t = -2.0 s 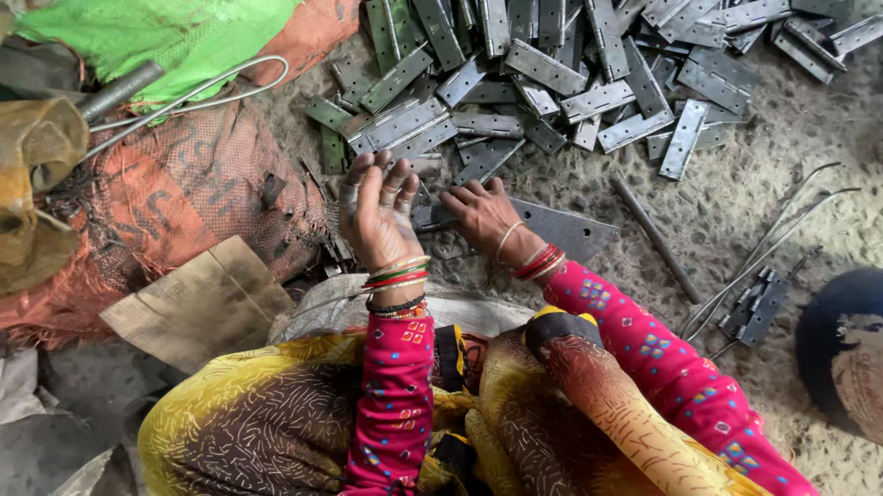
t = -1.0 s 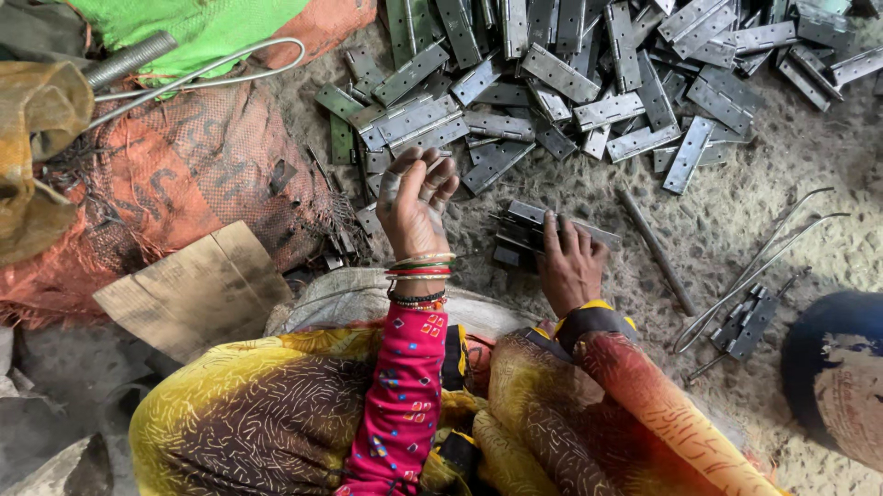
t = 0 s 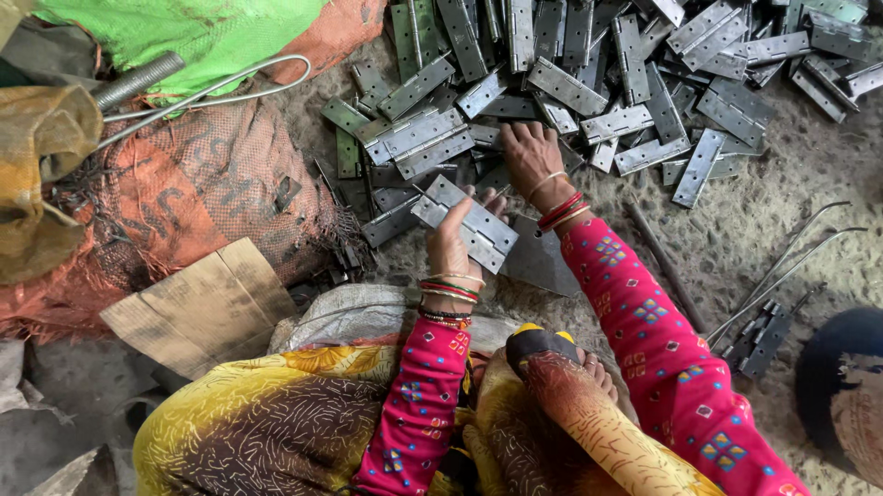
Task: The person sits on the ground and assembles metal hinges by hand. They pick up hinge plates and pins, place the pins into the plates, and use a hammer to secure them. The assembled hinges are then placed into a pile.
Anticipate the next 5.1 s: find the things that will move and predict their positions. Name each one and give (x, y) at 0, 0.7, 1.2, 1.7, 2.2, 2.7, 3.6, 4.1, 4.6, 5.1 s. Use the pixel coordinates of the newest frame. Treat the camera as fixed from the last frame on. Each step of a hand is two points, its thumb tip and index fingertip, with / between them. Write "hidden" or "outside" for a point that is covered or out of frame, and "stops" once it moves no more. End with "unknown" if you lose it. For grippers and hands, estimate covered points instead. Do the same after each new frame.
stack of steel hinges: (465, 223) (450, 224) (462, 221) (473, 223) (455, 220) (493, 231) (473, 229) (474, 227) (494, 227) (495, 233)
steel hinge: (494, 136) (587, 192) (575, 222) hidden hidden hidden hidden hidden hidden hidden
left hand: (466, 199)/(473, 188) (450, 196)/(455, 183) (467, 194)/(472, 185) (476, 198)/(489, 193) (459, 198)/(462, 191) (502, 206)/(509, 204) (475, 202)/(482, 199) (483, 200)/(490, 199) (502, 209)/(509, 206) (500, 207)/(503, 207)
right hand: (508, 150)/(505, 126) (597, 222)/(609, 204) (582, 230)/(584, 225) (513, 208)/(512, 181) (529, 174)/(545, 170) (551, 160)/(568, 148) (589, 249)/(590, 230) (587, 228)/(589, 215) (556, 205)/(562, 190) (686, 240)/(694, 241)

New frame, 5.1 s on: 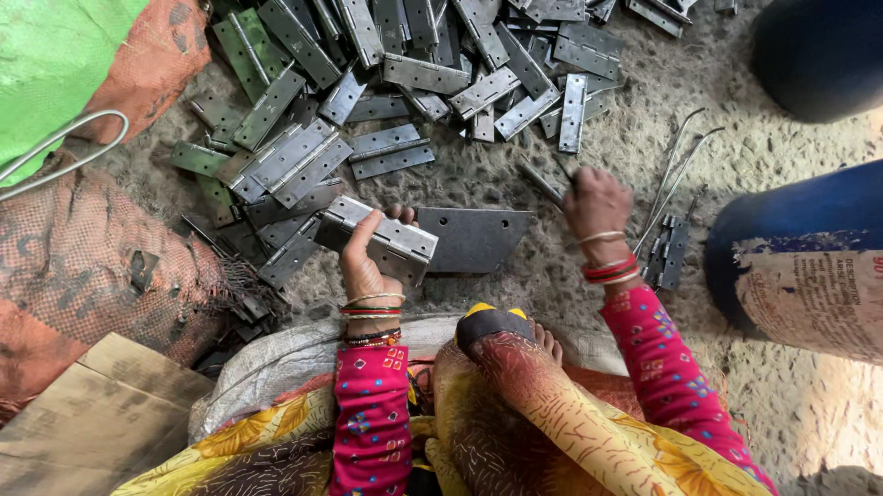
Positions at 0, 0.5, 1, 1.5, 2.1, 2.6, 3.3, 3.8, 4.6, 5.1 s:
stack of steel hinges: (379, 238) (376, 233) (372, 235) (366, 237) (378, 238) (367, 237) (385, 235) (438, 226) (468, 242) (464, 243)
thick metal rod: (548, 189) (548, 189) (548, 189) (548, 189) (548, 189) (548, 189) (542, 192) (539, 193) (722, 237) (566, 221)
steel hinge: (484, 92) (468, 88) (516, 110) (470, 221) hidden hidden hidden hidden hidden hidden
left hand: (374, 212)/(380, 209) (372, 215)/(381, 209) (369, 216)/(379, 209) (362, 213)/(367, 208) (376, 212)/(391, 204) (362, 212)/(378, 205) (360, 215)/(382, 204) (467, 229)/(440, 208) (489, 244)/(464, 218) (487, 245)/(460, 216)
right hand: (570, 185)/(577, 184) (500, 112)/(486, 80) (487, 131)/(484, 124) (479, 246)/(468, 219) (453, 154)/(452, 146) (403, 181)/(401, 169) (435, 167)/(431, 170) (546, 228)/(561, 212) (659, 285)/(666, 242) (557, 283)/(571, 250)

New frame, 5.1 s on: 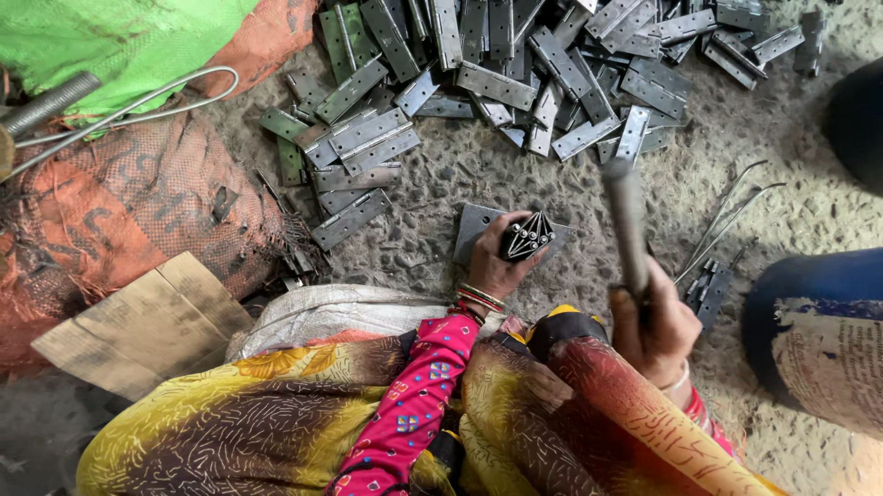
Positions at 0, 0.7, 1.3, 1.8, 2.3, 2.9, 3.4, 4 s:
stack of steel hinges: (526, 236) (510, 229) (598, 240) outside hidden hidden hidden hidden
thick metal rod: (628, 234) (607, 243) (595, 251) stops
steel hinge: (378, 149) (378, 149) (378, 149) (378, 149) (378, 149) (384, 141) (390, 149) (331, 210)
left hand: (545, 244)/(525, 212) (539, 234)/(522, 211) (537, 214)/(546, 207) (496, 203)/(503, 193) (387, 162)/(387, 147) (277, 183)/(277, 167) (302, 167)/(313, 157) (281, 180)/(293, 159)
right hand: (612, 285)/(632, 256) (600, 278)/(618, 256) (606, 268)/(578, 244) outside (514, 206)/(509, 212) (372, 189)/(371, 134) (382, 109)/(374, 99) (380, 212)/(368, 188)

